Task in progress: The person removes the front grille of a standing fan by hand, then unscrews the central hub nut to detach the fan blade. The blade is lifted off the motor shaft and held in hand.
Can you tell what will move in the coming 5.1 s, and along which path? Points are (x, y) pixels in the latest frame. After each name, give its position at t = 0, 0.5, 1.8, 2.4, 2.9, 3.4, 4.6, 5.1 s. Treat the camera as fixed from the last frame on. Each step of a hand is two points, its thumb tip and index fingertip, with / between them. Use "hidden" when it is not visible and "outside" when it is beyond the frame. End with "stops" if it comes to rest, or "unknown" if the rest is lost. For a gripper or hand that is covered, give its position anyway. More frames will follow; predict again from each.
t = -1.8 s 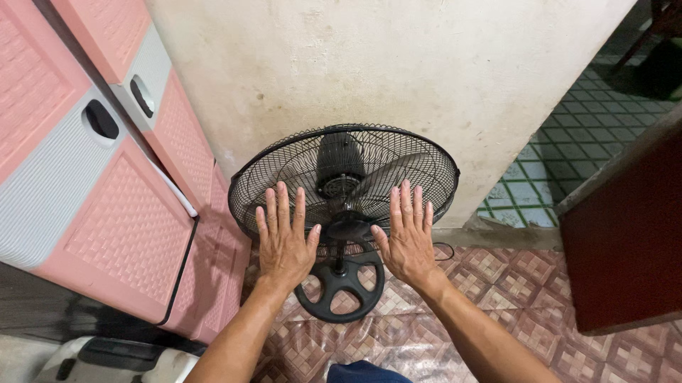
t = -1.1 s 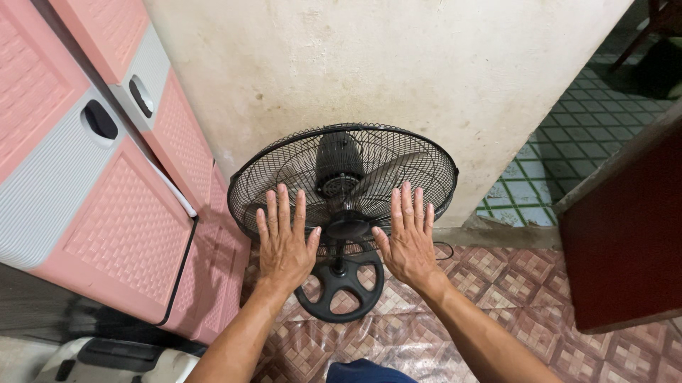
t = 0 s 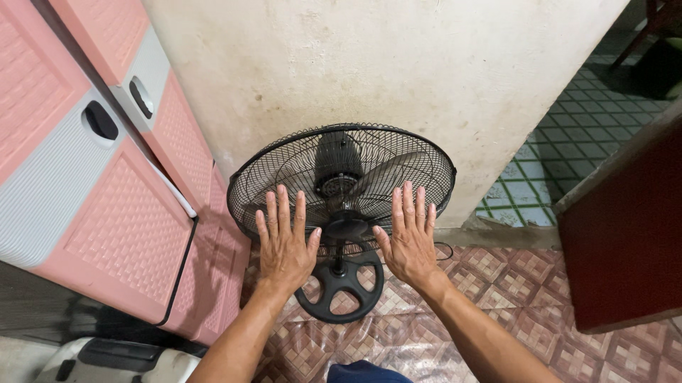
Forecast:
black standing fan with wire grille: (341, 197) (341, 197) (341, 197) (339, 180) (335, 171) (348, 165) (354, 161) (354, 162)
left hand: (320, 231)/(298, 192) (320, 233)/(298, 193) (340, 195)/(332, 175) (357, 170)/(348, 134) (399, 171)/(396, 120) (421, 173)/(424, 118) (429, 167)/(424, 118) (430, 165)/(424, 118)
right hand: (376, 228)/(399, 189) (376, 229)/(400, 190) (423, 198)/(428, 182) (437, 181)/(439, 177) (450, 167)/(451, 166) (443, 164)/(438, 160) (448, 157)/(444, 161) (451, 155)/(446, 159)

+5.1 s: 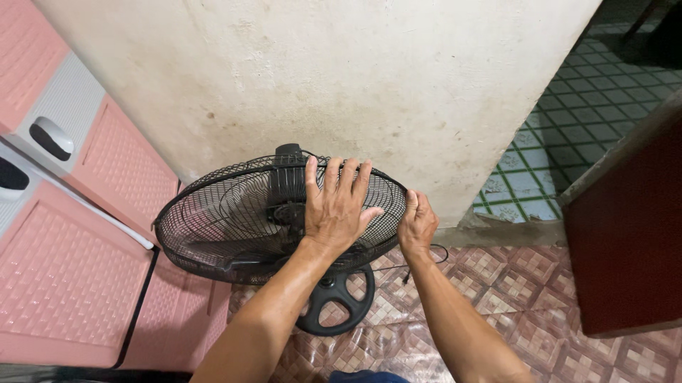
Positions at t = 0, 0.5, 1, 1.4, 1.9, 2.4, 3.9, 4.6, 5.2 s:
black standing fan with wire grille: (283, 223) (282, 222) (285, 222) (282, 224) (278, 222) (279, 222) (289, 247) (272, 250) (245, 253)
left hand: (381, 214)/(366, 162) (380, 213)/(364, 161) (379, 215)/(362, 163) (376, 216)/(359, 165) (374, 216)/(357, 164) (374, 214)/(356, 163) (267, 221)/(183, 182) (258, 227)/(185, 189) (186, 242)/(146, 219)
right hand: (413, 190)/(410, 192) (415, 195)/(409, 190) (419, 193)/(416, 198) (423, 192)/(418, 198) (423, 191)/(417, 197) (426, 195)/(418, 203) (370, 190)/(372, 176) (332, 186)/(330, 171) (283, 179)/(291, 170)

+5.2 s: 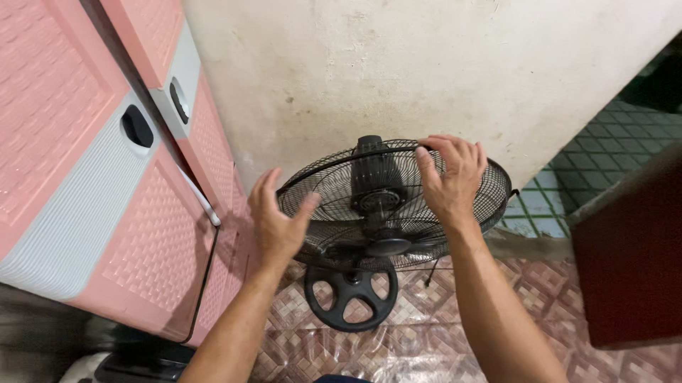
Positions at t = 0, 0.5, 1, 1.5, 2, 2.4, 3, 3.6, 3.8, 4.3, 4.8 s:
left hand: (314, 198)/(275, 173) (274, 191)/(281, 187) (283, 200)/(276, 192) (288, 202)/(281, 202) (299, 201)/(287, 206) (307, 205)/(286, 205) (308, 210)/(286, 208) (312, 207)/(293, 211) (314, 206)/(295, 210) (310, 215)/(289, 214) (306, 216)/(286, 218)
right hand: (418, 149)/(421, 143) (424, 150)/(425, 143) (423, 149)/(425, 144) (319, 199)/(334, 156) (327, 232)/(322, 167) (326, 228)/(324, 166) (328, 231)/(327, 168) stops

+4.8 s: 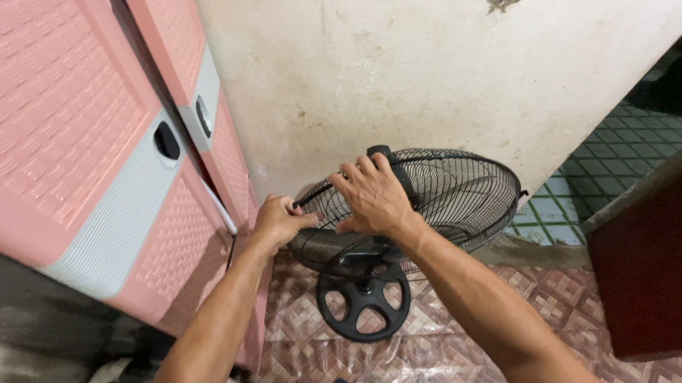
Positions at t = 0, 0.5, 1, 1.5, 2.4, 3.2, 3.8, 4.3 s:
left hand: (317, 220)/(297, 222) (293, 236)/(280, 226) (304, 228)/(285, 224) (294, 247)/(294, 240) (291, 233)/(303, 246) (293, 240)/(303, 251) (292, 237)/(300, 247) (292, 240)/(301, 246)
right hand: (339, 234)/(335, 177) (340, 235)/(329, 174) (336, 237)/(325, 176) (337, 233)/(326, 181) (333, 227)/(319, 179) stops

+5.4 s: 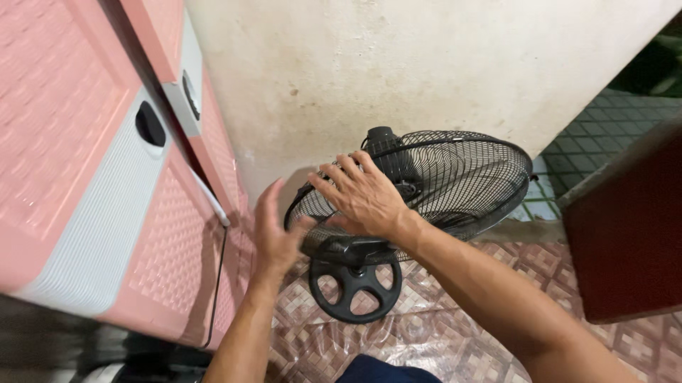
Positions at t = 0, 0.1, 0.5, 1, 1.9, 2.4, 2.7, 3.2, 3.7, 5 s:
black standing fan with wire grille: (403, 200) (403, 201) (409, 207) (416, 203) (433, 195) (402, 194) (401, 193) (416, 193) (416, 193) (401, 187)
left hand: (311, 216)/(277, 178) (340, 232)/(303, 170) (339, 229)/(317, 172) (364, 219)/(345, 161) (420, 206)/(374, 154) (469, 206)/(440, 140) (482, 197)/(470, 119) (484, 197)/(469, 116) (486, 197)/(468, 124) (296, 199)/(293, 197)
right hand: (328, 227)/(313, 173) (330, 221)/(314, 170) (364, 212)/(360, 155) (474, 196)/(514, 139) (517, 181)/(518, 174) (489, 202)/(476, 209) (483, 205)/(470, 213) (482, 215)/(474, 215) (487, 213)/(480, 212) (487, 212)/(476, 209)

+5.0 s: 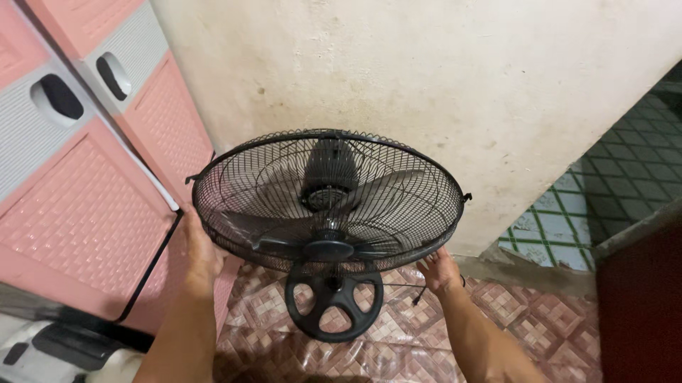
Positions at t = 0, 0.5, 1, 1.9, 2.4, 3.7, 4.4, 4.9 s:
black standing fan with wire grille: (329, 205) (326, 208) (327, 211) (329, 214) (341, 208) (348, 207) (353, 204) (347, 206)
left hand: (183, 206)/(202, 203) (182, 208)/(203, 205) (183, 212)/(212, 207) (199, 240)/(227, 236) (234, 254)/(254, 254) (249, 253)/(280, 250) (306, 263)/(309, 261) (299, 261)/(307, 258)
right hand: (438, 243)/(429, 238) (438, 241)/(432, 241) (437, 243)/(425, 241) (420, 263)/(402, 267) (398, 257)/(384, 256) (375, 264)/(368, 260) (416, 254)/(393, 247) (427, 247)/(412, 237)

